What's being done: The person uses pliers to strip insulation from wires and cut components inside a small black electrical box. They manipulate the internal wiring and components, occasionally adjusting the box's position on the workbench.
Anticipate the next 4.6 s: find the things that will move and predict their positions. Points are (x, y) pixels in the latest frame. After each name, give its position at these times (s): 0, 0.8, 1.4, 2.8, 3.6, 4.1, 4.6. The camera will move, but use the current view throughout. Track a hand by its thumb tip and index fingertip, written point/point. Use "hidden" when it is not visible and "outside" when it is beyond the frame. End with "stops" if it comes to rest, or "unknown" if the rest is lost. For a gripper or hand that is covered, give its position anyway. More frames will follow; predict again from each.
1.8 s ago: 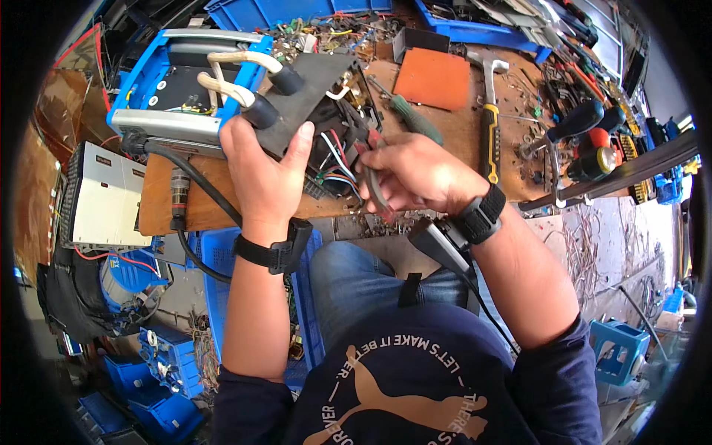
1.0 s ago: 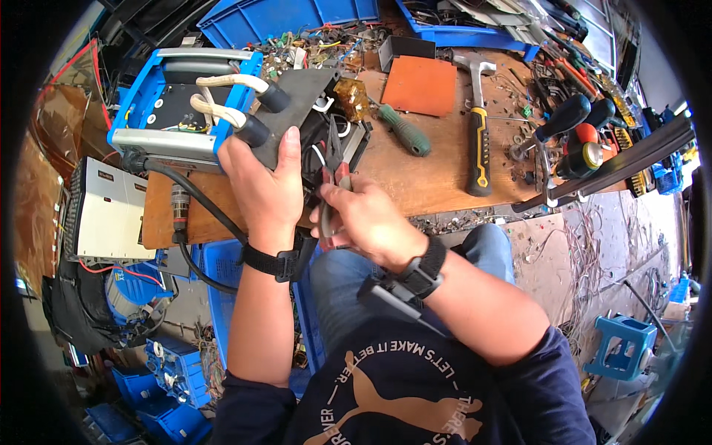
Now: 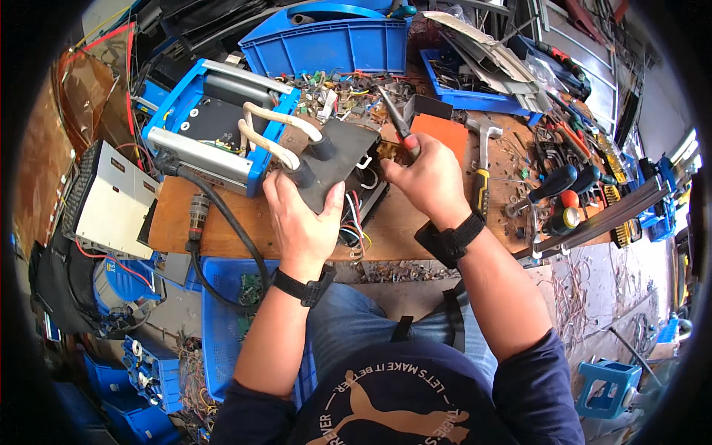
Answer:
red and grey long-nose pliers: (405, 133) (459, 174) (456, 185) (444, 195) (451, 203) (456, 203) (439, 212)
amber terminal block: (392, 152) (419, 187) (411, 209) (396, 215) (400, 232) (402, 229) (394, 237)
left hand: (337, 186)/(290, 162) (308, 204)/(263, 177) (396, 236)/(386, 201) (368, 223)/(380, 225) (375, 237)/(383, 232) (382, 243)/(386, 225) (375, 241)/(374, 225)
right hand: (389, 165)/(405, 150) (446, 188)/(429, 173) (439, 213)/(418, 191) (428, 209)/(416, 211) (437, 231)/(411, 201) (443, 237)/(421, 206) (423, 230)/(420, 226)

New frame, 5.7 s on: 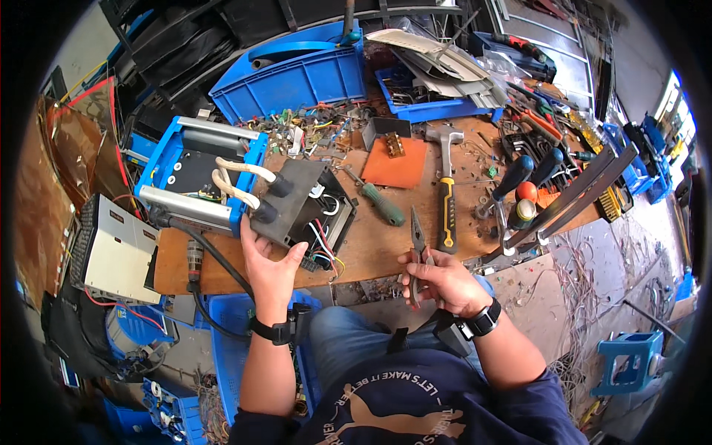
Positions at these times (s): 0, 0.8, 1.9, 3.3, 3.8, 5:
red and grey long-nose pliers: (419, 248) (401, 277) (379, 277) (396, 269) (399, 240) (390, 251)
left hand: (304, 244)/(249, 214) (271, 209)/(247, 204) (260, 215)/(243, 204) (256, 208)/(250, 191) (258, 213)/(249, 193) (260, 213)/(249, 192)
right hand: (410, 268)/(403, 260) (399, 298)/(394, 293) (385, 303)/(371, 287) (397, 293)/(388, 284) (402, 250)/(391, 249) (397, 272)/(385, 262)

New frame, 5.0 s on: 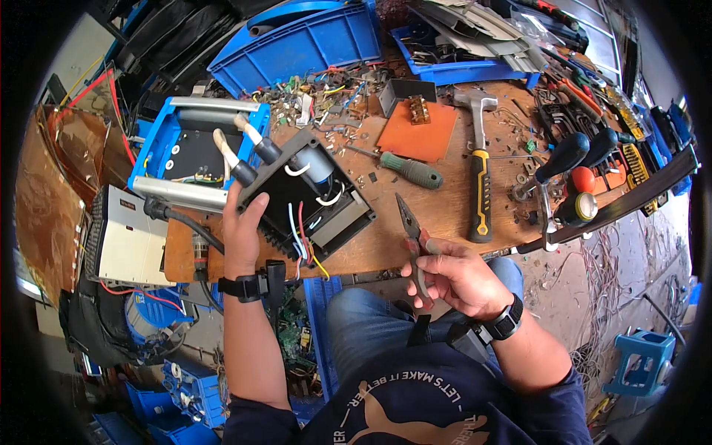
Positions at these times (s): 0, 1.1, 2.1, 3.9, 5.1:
red and grey long-nose pliers: (415, 238) (366, 254) (384, 239) (373, 215) (382, 216)
left hand: (262, 195)/(251, 171) (267, 195)/(258, 173) (273, 196)/(262, 177) (271, 190)/(263, 172) (277, 190)/(264, 168)
right hand: (422, 264)/(409, 250) (370, 288)/(365, 284) (390, 268)/(387, 261) (386, 230)/(395, 211) (415, 231)/(417, 215)

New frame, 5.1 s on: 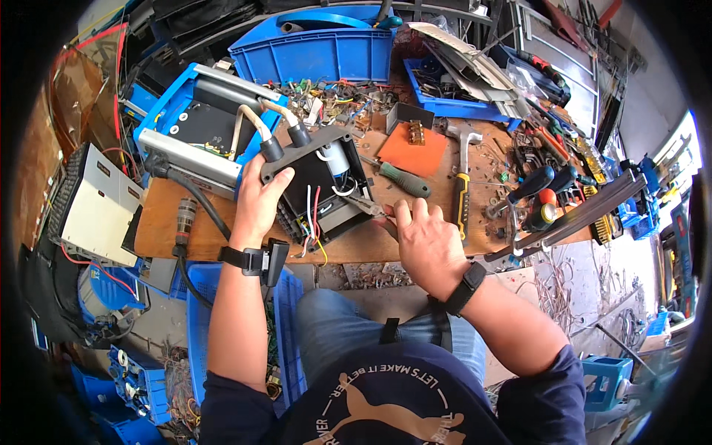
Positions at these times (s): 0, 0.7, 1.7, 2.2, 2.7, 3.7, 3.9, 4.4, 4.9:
red and grey long-nose pliers: (380, 214) (378, 215) (383, 216) (381, 216) (377, 217) (378, 200) (375, 193) (370, 194) (364, 201)
left hand: (290, 173)/(278, 153) (334, 195)/(343, 133) (334, 187)/(343, 127) (334, 189)/(346, 129) (326, 186)/(340, 122) (322, 178)/(340, 125) (323, 172)/(338, 124) (340, 173)/(339, 124) (342, 173)/(340, 128)
right hand: (407, 230)/(411, 216) (405, 234)/(407, 220) (411, 244)/(402, 219) (408, 246)/(399, 221) (406, 247)/(398, 220) (405, 210)/(401, 191) (397, 199)/(390, 178) (393, 199)/(388, 174) (381, 209)/(376, 183)

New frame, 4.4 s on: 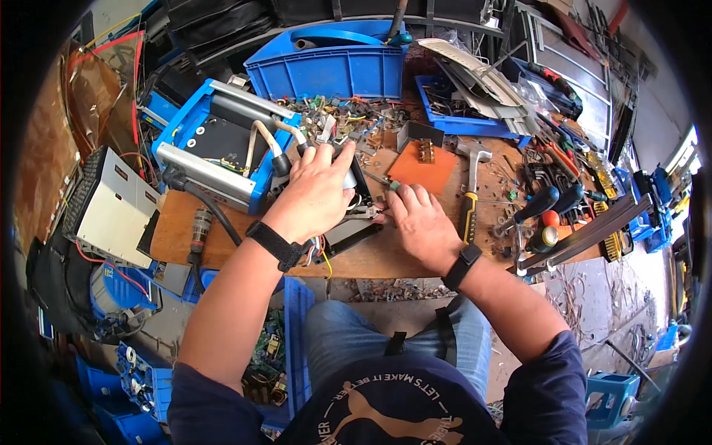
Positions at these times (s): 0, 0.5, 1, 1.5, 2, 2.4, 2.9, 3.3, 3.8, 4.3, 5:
red and grey long-nose pliers: (377, 212) (372, 219) (371, 217) (370, 217) (369, 219) (368, 225) (392, 231) (388, 265) (370, 260) (370, 260) (375, 263)
small black electrical box: (327, 204) (326, 205) (327, 205) (328, 204) (327, 205) (327, 207) (329, 210) (333, 216) (340, 216) (332, 213) (334, 213)
right hand: (399, 218)/(394, 194) (388, 227)/(383, 201) (375, 224)/(387, 211) (377, 225)/(391, 215) (386, 221)/(391, 216) (388, 239)/(391, 230) (410, 237)/(416, 232) (389, 293)/(384, 287) (365, 284)/(364, 289) (367, 283)/(378, 277) (371, 284)/(375, 284)

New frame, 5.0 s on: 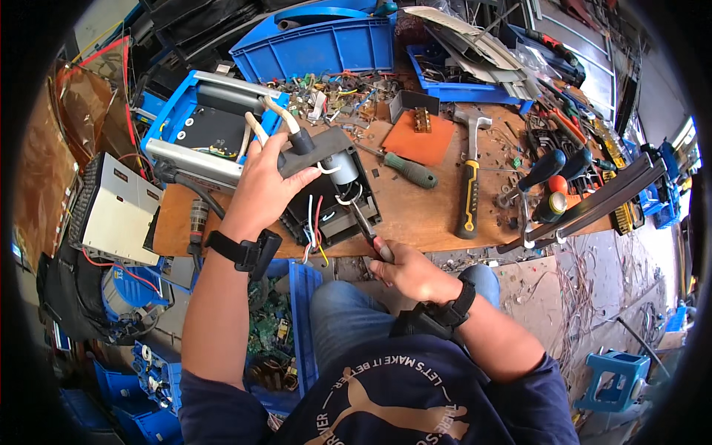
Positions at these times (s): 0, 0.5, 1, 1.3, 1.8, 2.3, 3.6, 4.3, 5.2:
red and grey long-nose pliers: (374, 239) (369, 238) (366, 231) (368, 225) (359, 210) (354, 215) (362, 238) (344, 212) (333, 206)
small black electrical box: (325, 189) (326, 187) (324, 185) (321, 185) (312, 183) (309, 181) (321, 187) (310, 170) (299, 168)
left hand: (314, 173)/(289, 135) (310, 164)/(286, 132) (309, 159)/(283, 133) (307, 158)/(283, 132) (305, 158)/(283, 132) (303, 158)/(280, 132) (305, 161)/(281, 135) (294, 137)/(274, 128) (283, 132)/(266, 128)
right hand: (369, 261)/(375, 261) (363, 263)/(368, 261) (376, 244)/(388, 242) (380, 242)/(389, 235) (383, 229)/(394, 220) (376, 229)/(391, 219) (362, 257)/(355, 259) (338, 227)/(331, 239) (324, 234)/(327, 242)

